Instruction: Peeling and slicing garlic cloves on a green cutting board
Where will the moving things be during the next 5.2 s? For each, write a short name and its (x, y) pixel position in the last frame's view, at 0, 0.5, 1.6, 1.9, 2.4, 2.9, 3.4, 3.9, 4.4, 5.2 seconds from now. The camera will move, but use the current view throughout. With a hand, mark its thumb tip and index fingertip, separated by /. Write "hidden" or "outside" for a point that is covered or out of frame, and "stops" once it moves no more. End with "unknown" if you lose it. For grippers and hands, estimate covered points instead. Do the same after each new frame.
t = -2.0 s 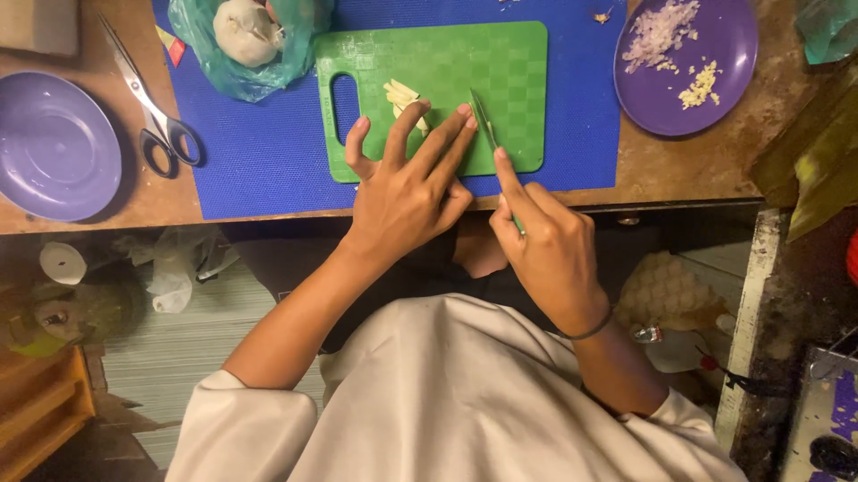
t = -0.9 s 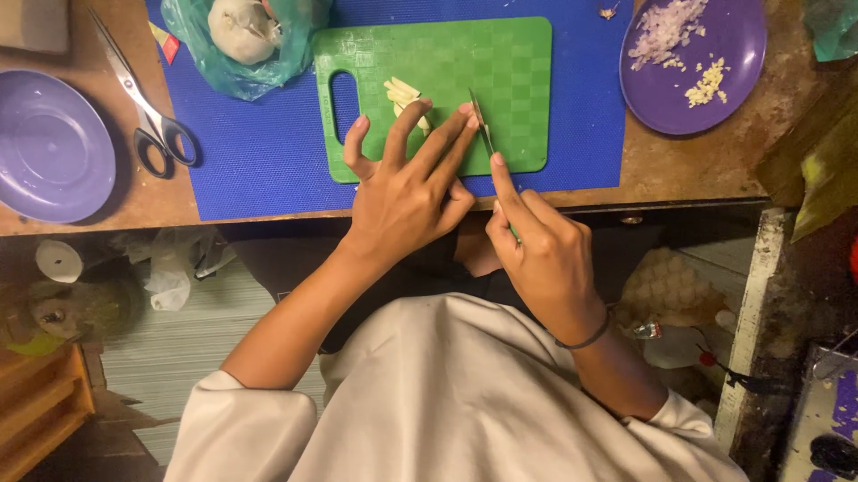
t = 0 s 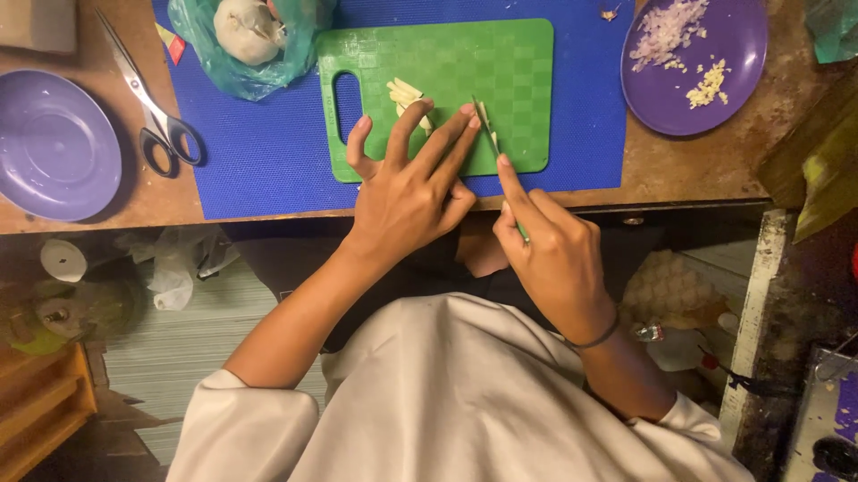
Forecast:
green-handled knife: (501, 167) (495, 156) (487, 136) (492, 154) (501, 158) (495, 166) (500, 163) (509, 153) (496, 164) (496, 162)
right hand: (511, 203)/(494, 164) (506, 196)/(489, 155) (498, 178)/(477, 135) (502, 193)/(483, 152) (512, 195)/(494, 155) (508, 199)/(489, 158) (514, 198)/(494, 159) (518, 191)/(500, 151) (509, 200)/(489, 161) (508, 208)/(489, 161)

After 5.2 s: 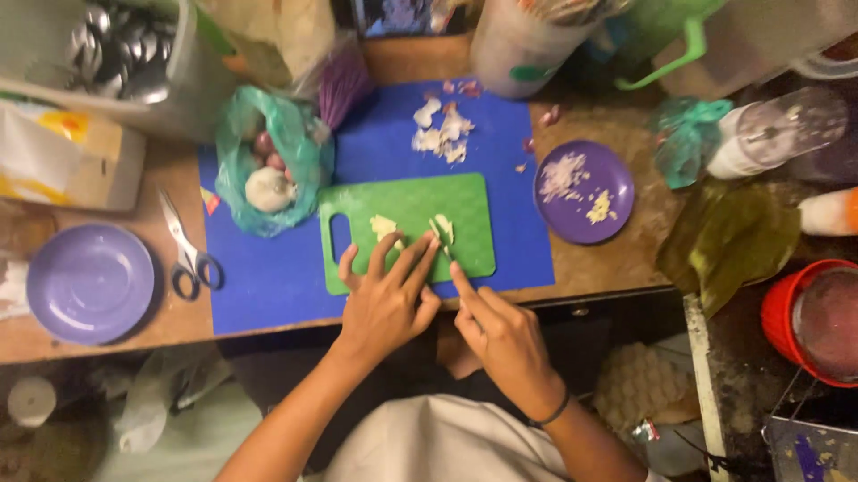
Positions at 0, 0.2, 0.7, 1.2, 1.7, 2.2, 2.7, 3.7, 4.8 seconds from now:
green-handled knife: (453, 268) (454, 268) (454, 271) (454, 267) (454, 265) (444, 247) (459, 254) (453, 264) (451, 259)
right hand: (467, 302)/(447, 267) (471, 305)/(452, 269) (468, 304)/(451, 268) (468, 294)/(448, 265) (467, 293)/(448, 265) (458, 277)/(438, 249) (473, 283)/(452, 255) (467, 293)/(448, 264) (463, 289)/(445, 261)

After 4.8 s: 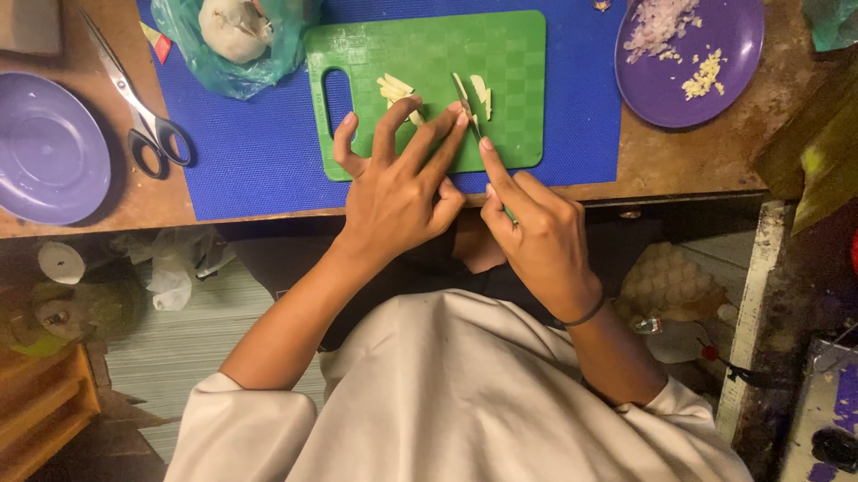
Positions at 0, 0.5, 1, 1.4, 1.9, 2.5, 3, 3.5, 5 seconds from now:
green-handled knife: (484, 146) (480, 143) (484, 146) (489, 137) (521, 143) (518, 149) (531, 158) (572, 164) (453, 129)
peeled garlic clove: (464, 112) (460, 110) (460, 110) (464, 107) (482, 97) (483, 106) (480, 101) (481, 104) hidden
left hand: (438, 173)/(465, 120) (439, 171)/(464, 117) (438, 172)/(463, 117) (440, 175)/(463, 116) (435, 172)/(465, 117) (449, 189)/(493, 141) (458, 167)/(498, 108) (417, 155)/(451, 87) (341, 142)/(349, 76)
right hand: (496, 186)/(476, 148) (491, 182)/(471, 144) (498, 189)/(474, 149) (508, 179)/(482, 141) (532, 176)/(521, 131) (532, 172)/(515, 148) (553, 181)/(528, 157) (598, 194)/(583, 168) (455, 170)/(446, 125)

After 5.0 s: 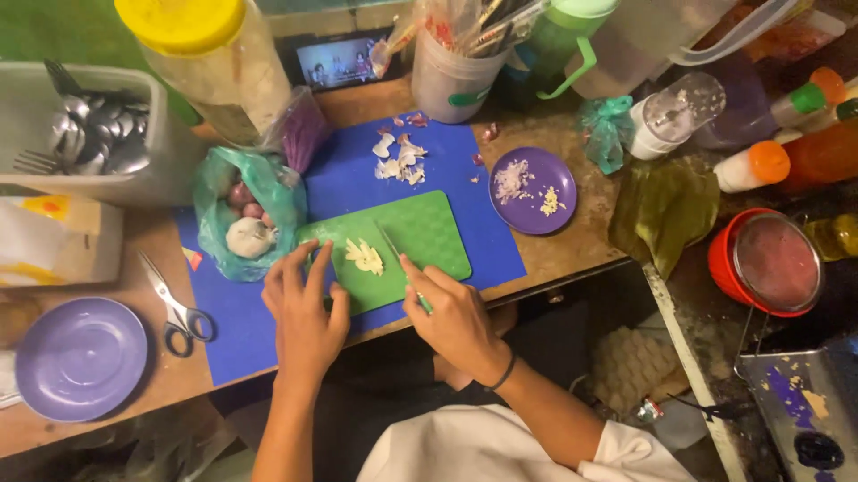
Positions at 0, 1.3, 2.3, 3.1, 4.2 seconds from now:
green-handled knife: (404, 261) (431, 231) (433, 232) (432, 233) (439, 287)
small garlic slice: hidden (378, 255) (378, 255) (382, 248) (405, 250)
left hand: (331, 288)/(332, 245) (337, 277)/(344, 253) (375, 277)/(377, 250) (372, 276)/(373, 255) (406, 288)/(405, 256)
right hand: (412, 287)/(399, 260) (446, 243)/(435, 223) (447, 245)/(434, 226) (446, 245)/(434, 227) (453, 301)/(442, 278)

